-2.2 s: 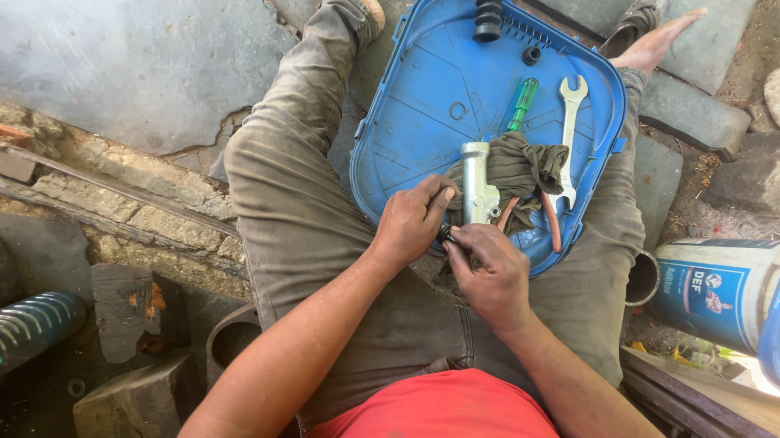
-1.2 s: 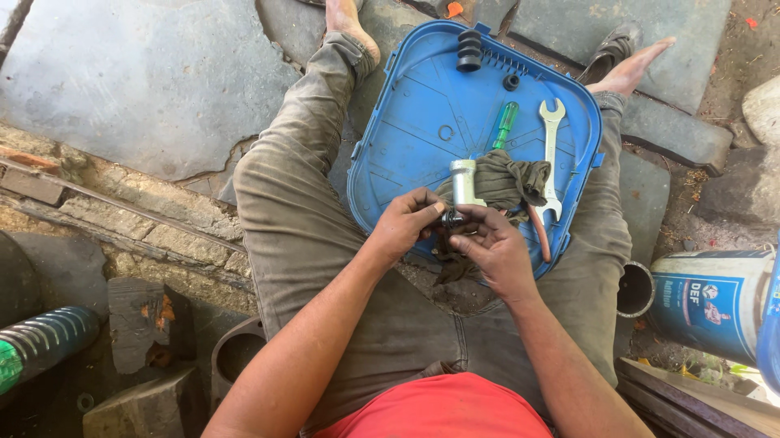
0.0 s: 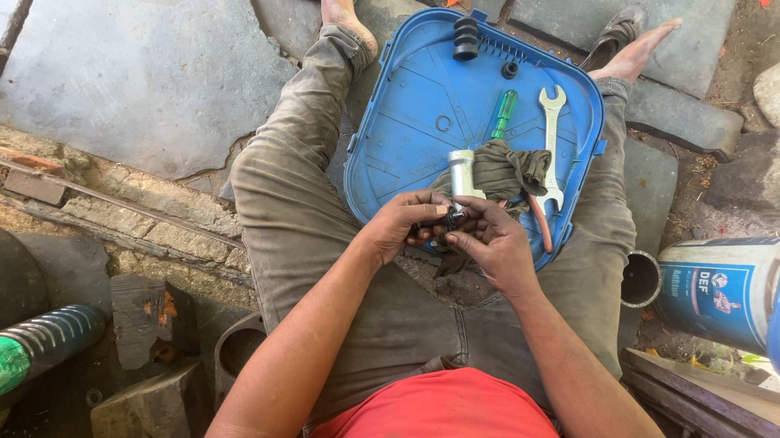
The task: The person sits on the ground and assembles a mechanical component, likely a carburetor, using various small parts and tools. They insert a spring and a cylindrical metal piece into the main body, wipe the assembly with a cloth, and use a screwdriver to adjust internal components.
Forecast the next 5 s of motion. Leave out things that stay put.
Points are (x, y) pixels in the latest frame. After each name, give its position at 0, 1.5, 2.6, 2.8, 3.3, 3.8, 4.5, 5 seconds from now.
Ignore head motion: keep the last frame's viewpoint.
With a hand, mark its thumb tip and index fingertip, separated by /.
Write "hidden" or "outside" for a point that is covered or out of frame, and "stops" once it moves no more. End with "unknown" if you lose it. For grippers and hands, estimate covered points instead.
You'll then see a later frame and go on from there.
black metal piston: (453, 215) (414, 195) (429, 207) (430, 207) (431, 210) (428, 209) (424, 222) (414, 210)
metal coil spring: (501, 50) (487, 52) (477, 208) (478, 211) (471, 218) (461, 229) (448, 240) (434, 238)
left hand: (442, 204)/(447, 210) (409, 191)/(412, 187) (423, 193)/(421, 198) (425, 194)/(421, 199) (427, 195)/(422, 200) (434, 198)/(423, 207) (434, 200)/(411, 213) (428, 192)/(413, 201)
right hand: (453, 236)/(456, 200) (498, 80)/(504, 64) (484, 219)/(495, 200) (482, 222)/(493, 203) (472, 229)/(480, 211) (461, 243)/(463, 214) (445, 246)/(452, 234) (454, 239)/(440, 250)

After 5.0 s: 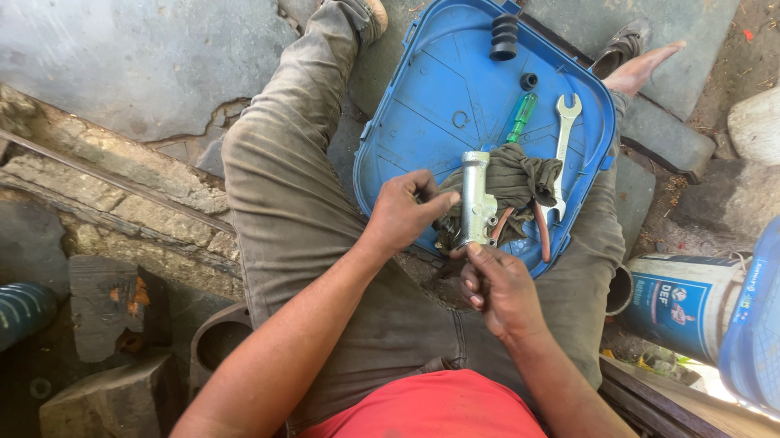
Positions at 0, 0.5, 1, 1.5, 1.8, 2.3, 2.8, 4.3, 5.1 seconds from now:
black metal piston: (435, 212) (435, 195) (430, 197) (435, 198) (435, 199) (436, 198) (435, 197) (455, 221) (464, 227)
metal coil spring: (463, 247) (459, 246) (457, 248) (468, 255) (472, 250) (481, 243) (481, 245) (465, 284) (483, 292)
left hand: (453, 195)/(434, 202) (437, 182)/(432, 169) (439, 180)/(424, 174) (439, 182)/(436, 181) (441, 181)/(430, 183) (442, 181)/(428, 183) (441, 179)/(430, 181) (457, 215)/(464, 189) (456, 213)/(463, 193)
right hand: (475, 247)/(456, 256) (471, 267)/(452, 257) (485, 269)/(454, 269) (494, 263)/(459, 275) (497, 261)/(467, 265) (495, 266)/(494, 242) (489, 266)/(492, 242) (471, 256)/(458, 226) (475, 247)/(459, 246)

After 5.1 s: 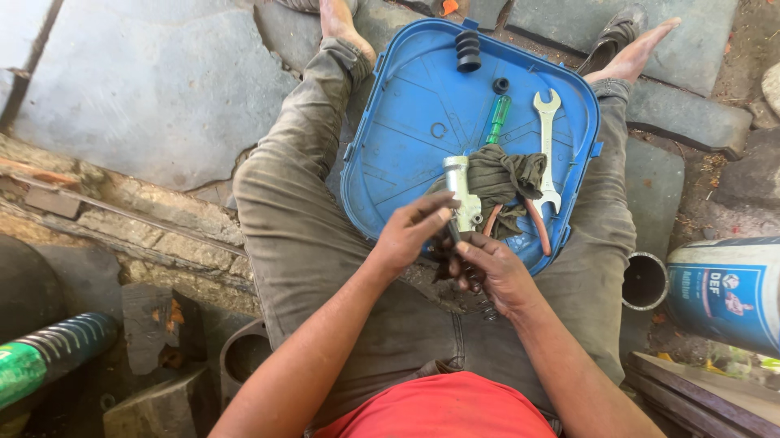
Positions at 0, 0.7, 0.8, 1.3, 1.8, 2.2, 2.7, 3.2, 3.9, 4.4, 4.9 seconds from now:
silver metal cylinder body: (462, 195) (463, 214) (463, 212) (437, 227) (477, 233) (462, 226) (474, 192) stops
black metal piston: (452, 226) (497, 209) (501, 208) (505, 207) (533, 201) (521, 192) (586, 207) (622, 142) (541, 170) (504, 190) (502, 188)
metal coil spring: (478, 287) (500, 258) (504, 258) (502, 253) (518, 249) (513, 249) (558, 267) (544, 187) (485, 192) hidden hidden
left hand: (441, 215)/(449, 196) (472, 174)/(442, 153) (474, 175)/(447, 156) (417, 211)/(408, 200) (446, 252)/(449, 223) (470, 261)/(463, 212) (485, 216)/(481, 176) (482, 221)/(481, 186) (482, 220)/(482, 173) stops
right hand: (463, 244)/(451, 246) (500, 218)/(487, 222) (503, 217)/(490, 220) (508, 215)/(490, 216) (541, 211)/(515, 209) (538, 202)/(508, 201) (597, 219)/(570, 206) (603, 164)/(593, 142) (511, 188)/(511, 167) (492, 200)/(485, 183) (502, 205)/(509, 167)

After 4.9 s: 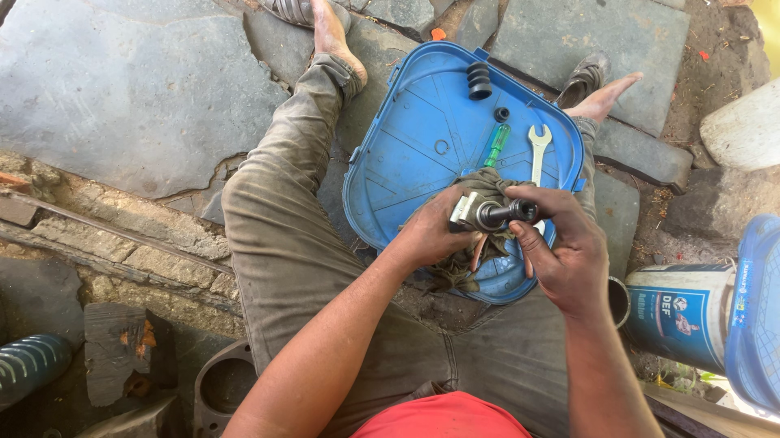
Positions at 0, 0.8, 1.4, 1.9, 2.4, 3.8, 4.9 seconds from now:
silver metal cylinder body: (475, 213) (482, 216) (480, 217) (478, 216) (478, 215) (459, 222) (476, 212)
black metal piston: (512, 212) (511, 216) (504, 218) (499, 218) (505, 214) hidden (491, 214)
left hand: (479, 238)/(476, 192) (479, 240)/(475, 203) (478, 240)/(476, 204) (476, 238)/(472, 209) (476, 237)/(475, 210) (467, 235)/(469, 208) (470, 234)/(473, 202)
right hand: (509, 227)/(520, 192) (507, 230)/(516, 197) (505, 232)/(513, 200) (500, 230)/(512, 200) (492, 223)/(509, 201) (441, 185)/(456, 200) (502, 208)/(482, 204)

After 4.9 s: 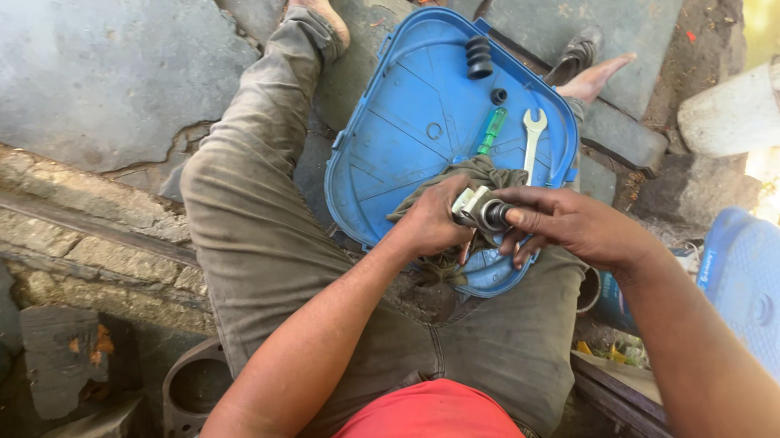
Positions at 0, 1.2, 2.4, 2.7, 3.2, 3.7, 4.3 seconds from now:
silver metal cylinder body: (478, 208) (479, 214) (475, 210) (471, 198) (466, 199) (463, 198) (471, 204)
black metal piston: (497, 214) (496, 220) (495, 216) (491, 205) (494, 206) (501, 204) (478, 208)
left hand: (471, 231)/(475, 196) (477, 236)/(475, 204) (474, 228)/(474, 196) (480, 221)/(483, 179) (469, 222)/(474, 186) (468, 223)/(472, 185) (471, 190)/(470, 171)
right hand: (512, 211)/(486, 201) (502, 216)/(487, 209) (498, 215)/(505, 213) (491, 208)/(499, 198) (508, 214)/(501, 183) (492, 236)/(521, 189) (513, 192)/(472, 186)

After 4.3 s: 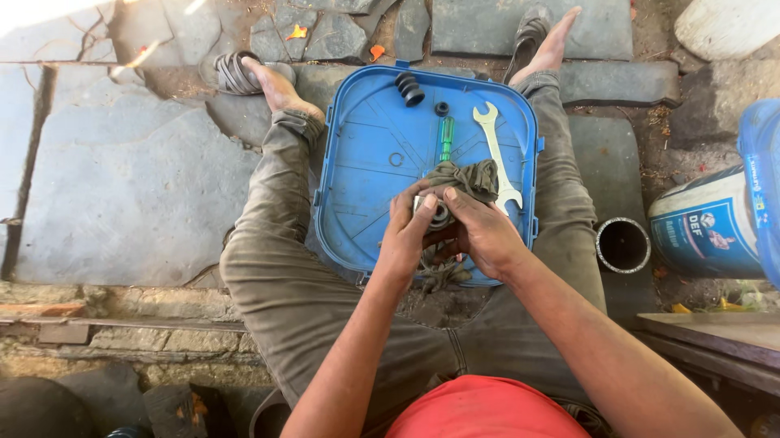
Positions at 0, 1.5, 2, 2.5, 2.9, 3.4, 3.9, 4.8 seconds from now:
silver metal cylinder body: (431, 212) (422, 205) (419, 201) (420, 204) (420, 201) (420, 205) (422, 214) (446, 247)
black metal piston: (439, 213) (431, 207) (427, 201) (430, 206) (429, 203) (430, 207) (433, 216) (474, 267)
left hand: (424, 200)/(428, 184) (423, 202)/(424, 191) (418, 198)/(421, 188) (421, 198)/(423, 186) (418, 197)/(424, 187) (421, 200)/(424, 190) (425, 209)/(427, 195) (417, 237)/(422, 233)
right hand: (455, 189)/(425, 196) (441, 198)/(419, 194) (437, 193)/(413, 191) (436, 196)/(419, 192) (439, 191)/(416, 191) (438, 198)/(420, 195) (442, 208)/(425, 204) (472, 285)/(458, 243)

